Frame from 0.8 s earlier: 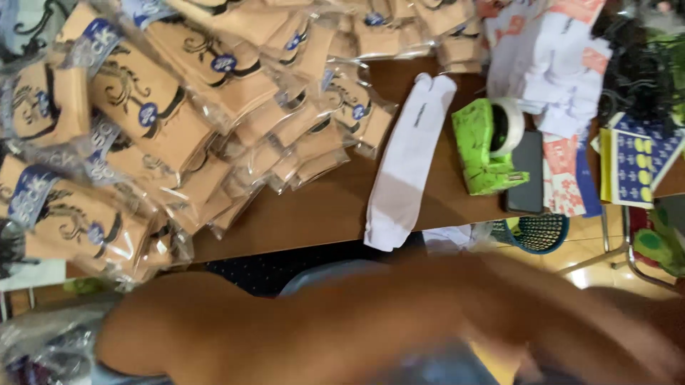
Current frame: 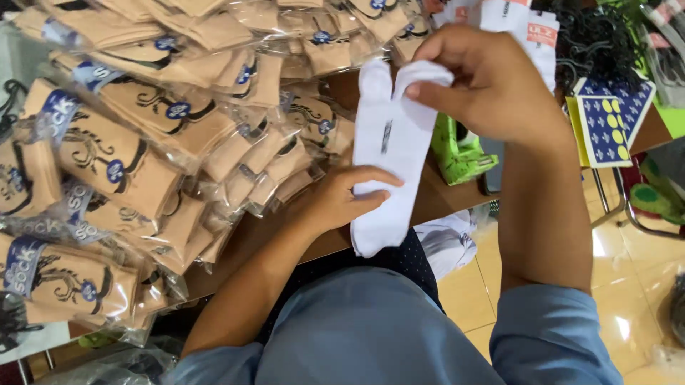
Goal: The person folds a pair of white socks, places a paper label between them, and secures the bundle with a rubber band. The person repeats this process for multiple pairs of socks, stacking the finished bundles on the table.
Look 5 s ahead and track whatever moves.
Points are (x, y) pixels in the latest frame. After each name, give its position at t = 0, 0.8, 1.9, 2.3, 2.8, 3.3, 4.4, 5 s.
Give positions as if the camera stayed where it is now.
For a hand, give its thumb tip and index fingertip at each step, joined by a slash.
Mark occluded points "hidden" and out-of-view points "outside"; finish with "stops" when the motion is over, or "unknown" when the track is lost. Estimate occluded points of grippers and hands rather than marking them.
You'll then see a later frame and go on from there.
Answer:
pair of white socks: (390, 155) (382, 181) (405, 162) (403, 164) (395, 173) (407, 170) (369, 195) (395, 190)
black plastic hanger hook: hidden hidden hidden hidden (580, 62) (459, 92) (364, 138) (405, 138)
left hand: (387, 193)/(398, 185) (376, 152)/(372, 150) (401, 151)/(401, 143) (400, 154)/(401, 146) (393, 161)/(394, 150) (414, 162)/(397, 159) (369, 215)/(359, 187) (373, 211)/(363, 162)
right hand: (407, 92)/(411, 74) (401, 224)/(404, 221) (602, 59)/(593, 49) (556, 73)/(556, 62) (589, 47)/(580, 44) (483, 74)/(489, 71) (532, 107)/(541, 93) (533, 162)/(542, 163)

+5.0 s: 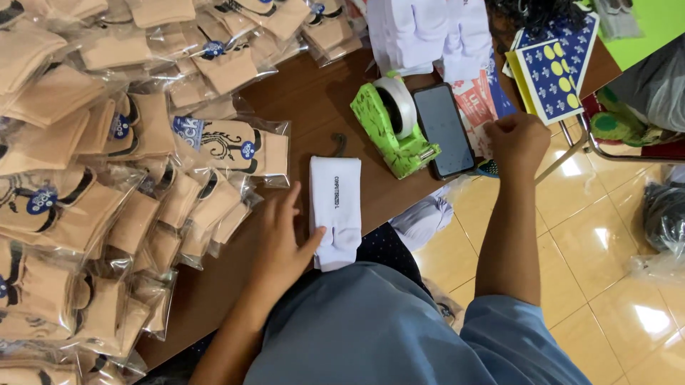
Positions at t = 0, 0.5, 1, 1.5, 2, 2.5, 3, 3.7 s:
pair of white socks: (336, 209) (335, 209) (335, 209) (335, 211) (340, 212) (336, 197) stops
black plastic hanger hook: (338, 143) (338, 143) (338, 143) (338, 143) (346, 181) (355, 220) (364, 259) (366, 256)
red and white paper label: (475, 109) (477, 111) (488, 111) (334, 182) (358, 191) (383, 200) (348, 224) (353, 218)
left hand: (321, 231)/(297, 184) (306, 219)/(286, 179) (291, 217)/(281, 182) (319, 169)/(312, 149) (321, 195)/(317, 178) (336, 239)/(337, 233) (338, 225)/(341, 217) (340, 226)/(345, 210)
right hand: (485, 126)/(495, 126) (498, 127)/(499, 123) (518, 127)/(522, 122) (358, 184)/(349, 158) (363, 197)/(365, 174) (397, 201)/(415, 193) (345, 239)/(352, 211) (412, 195)/(404, 184)

